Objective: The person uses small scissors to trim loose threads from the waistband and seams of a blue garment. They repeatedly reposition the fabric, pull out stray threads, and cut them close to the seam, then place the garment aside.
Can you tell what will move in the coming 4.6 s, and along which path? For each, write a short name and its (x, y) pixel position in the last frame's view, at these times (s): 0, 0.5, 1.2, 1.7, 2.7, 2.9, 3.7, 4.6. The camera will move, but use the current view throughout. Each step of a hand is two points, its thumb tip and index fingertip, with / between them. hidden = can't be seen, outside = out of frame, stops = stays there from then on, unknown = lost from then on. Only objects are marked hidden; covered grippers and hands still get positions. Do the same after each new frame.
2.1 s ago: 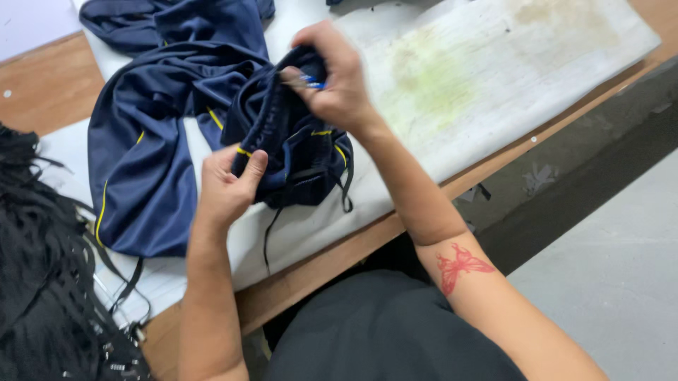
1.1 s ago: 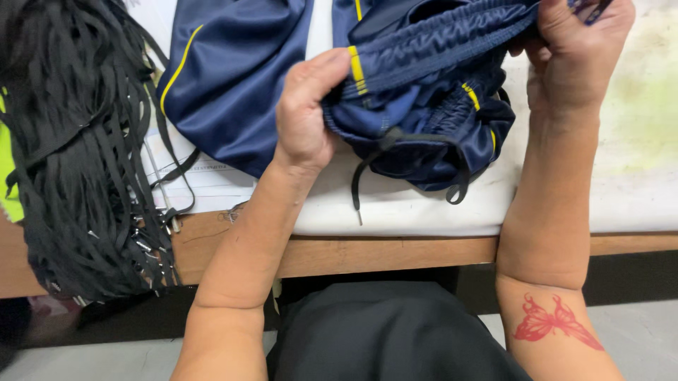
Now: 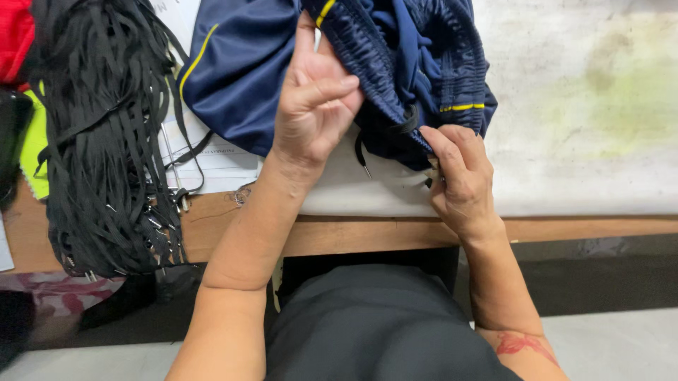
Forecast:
small blue-handled thread snips: (434, 171) (514, 103) hidden hidden (428, 64) (442, 58) (461, 85) (398, 91)
navy track pants with yellow piping: (360, 74) (359, 94) (376, 84) (445, 81) (496, 78) (511, 75) (495, 75) (496, 76)
left hand: (349, 83)/(325, 0) (297, 47)/(316, 29) (435, 195)/(450, 155) (274, 82)/(270, 84) (343, 101)/(347, 63) (339, 110)/(331, 41) (342, 106)/(323, 34) (358, 113)/(334, 40)
right hand: (445, 160)/(424, 126) (483, 96)/(478, 94) (455, 163)/(503, 121) (555, 81)/(629, 17) (384, 83)/(392, 75) (415, 69)/(419, 69) (406, 71)/(414, 74) (401, 80)/(408, 87)

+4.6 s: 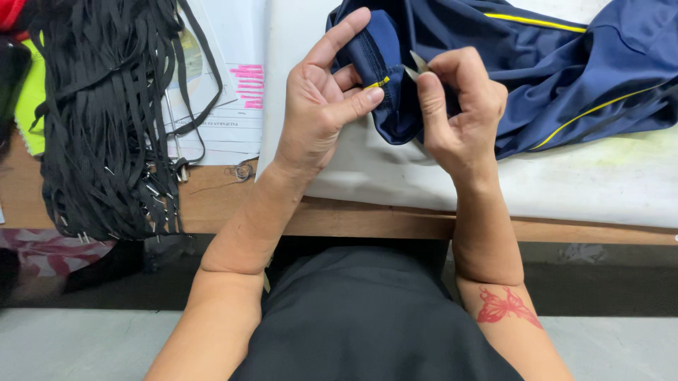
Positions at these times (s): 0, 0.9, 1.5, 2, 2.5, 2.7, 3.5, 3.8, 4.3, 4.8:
small blue-handled thread snips: (426, 76) (409, 78) (442, 84) (448, 99) (631, 69) outside (465, 5) outside (490, 21) (433, 59)
navy track pants with yellow piping: (524, 74) (522, 73) (528, 76) (529, 64) (564, 76) (565, 85) (527, 110) (561, 69) (581, 54) outside
left hand: (382, 94)/(367, 13) (389, 85)/(362, 16) (368, 85)/(362, 21) (350, 111)/(376, 97) (380, 7)/outside (416, 58)/(433, 50) outside (330, 39)/(365, 10) (407, 35)/outside (405, 46)/outside
right hand: (432, 65)/(436, 73) (403, 77)/(421, 80) (410, 84)/(436, 74) (424, 102)/(433, 83) (676, 75)/outside (645, 67)/outside outside (416, 5)/outside (447, 39)/(456, 32) (427, 43)/(436, 36)

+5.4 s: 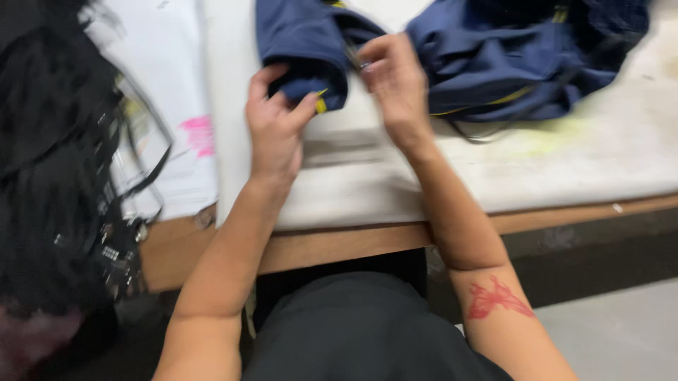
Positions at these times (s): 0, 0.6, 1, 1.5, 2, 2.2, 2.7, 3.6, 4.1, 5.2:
small blue-handled thread snips: (361, 61) (337, 97) (343, 90) (337, 96) (338, 97) (349, 90) (376, 72) (409, 49) (355, 101) (531, 42)
navy track pants with yellow piping: (477, 58) (427, 71) (424, 74) (421, 77) (423, 75) (427, 74) (436, 69) (438, 84) (431, 86) (420, 87)
left hand: (314, 100)/(287, 65) (308, 94)/(279, 64) (310, 93)/(282, 65) (311, 96)/(280, 61) (313, 97)/(283, 61) (314, 98)/(283, 63) (325, 121)/(311, 74) (311, 145)/(310, 87) (317, 133)/(314, 91) (254, 118)/(272, 90)
right hand: (362, 68)/(365, 65) (329, 97)/(347, 97) (339, 88)/(355, 97) (334, 95)/(350, 101) (336, 97)/(349, 106) (340, 93)/(351, 101) (357, 80)/(357, 85) (391, 48)/(386, 64) (350, 100)/(364, 108) (477, 47)/(537, 22)

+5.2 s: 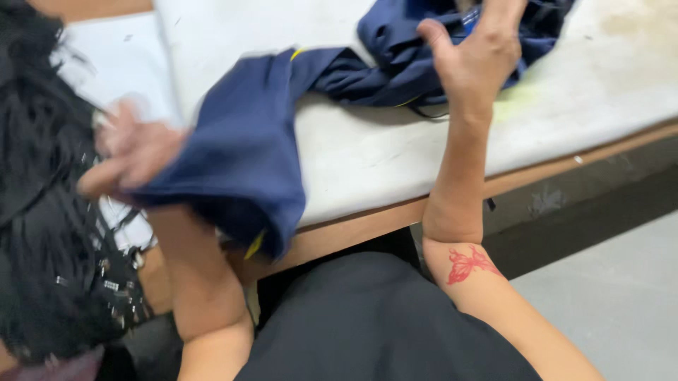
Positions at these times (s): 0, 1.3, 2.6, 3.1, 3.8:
small blue-handled thread snips: (467, 18) (483, 114) (434, 87) (423, 110) (454, 99)
navy track pants with yellow piping: (366, 79) (344, 147) (380, 155) (374, 150) (376, 145)
left hand: (207, 136)/(220, 106) (400, 102)/(390, 43) (411, 107)/(406, 96) (394, 87)/(388, 86) (379, 60)/(376, 61)
right hand: (419, 31)/outside (462, 117)/(473, 111) (404, 86)/(420, 101) (412, 109)/(428, 108) (446, 85)/(456, 92)

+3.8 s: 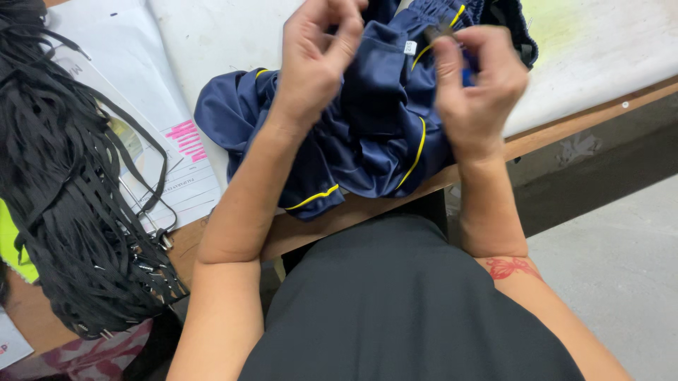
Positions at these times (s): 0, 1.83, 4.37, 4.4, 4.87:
small blue-handled thread snips: (453, 51) (518, 75) outside (437, 5) outside
navy track pants with yellow piping: hidden (236, 82) (236, 82) (236, 82) (246, 59)
right hand: (442, 35)/(456, 41) (506, 61)/(496, 65) outside (402, 14)/(404, 16) (205, 8)/outside

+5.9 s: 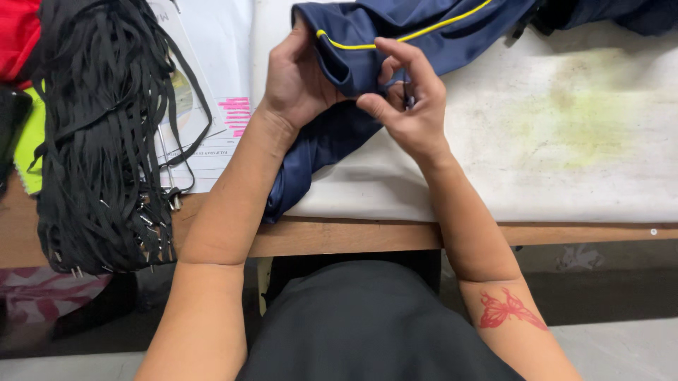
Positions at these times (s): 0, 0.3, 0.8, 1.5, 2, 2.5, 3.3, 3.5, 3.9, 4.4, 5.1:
small blue-handled thread snips: (407, 93) (384, 117) (376, 136) (443, 58) (444, 65) (443, 63) (420, 86) (436, 70) (425, 90) (428, 78) (422, 88)
navy track pants with yellow piping: (392, 58) (395, 48) (389, 52) (387, 63) (375, 61) (386, 58) (386, 58) (385, 58) (386, 61) (388, 60) (387, 71)
left hand: (303, 20)/(354, 27) (348, 66)/(359, 39) (319, 44)/(332, 47) (347, 80)/(354, 60) (299, 81)/(314, 46) (342, 86)/(305, 9) (374, 95)/(378, 89) (367, 86)/(372, 89) (372, 87)/(376, 85) (373, 89)/(372, 93) (370, 91)/(367, 98)
right hand: (357, 101)/(380, 43) (361, 96)/(366, 72) (367, 109)/(357, 84) (407, 63)/(406, 65) (443, 52)/(419, 74) (418, 49)/(419, 67) (378, 81)/(385, 81) (400, 71)/(402, 80) (390, 74)/(397, 78) (388, 80)/(395, 79) (380, 85)/(389, 90)

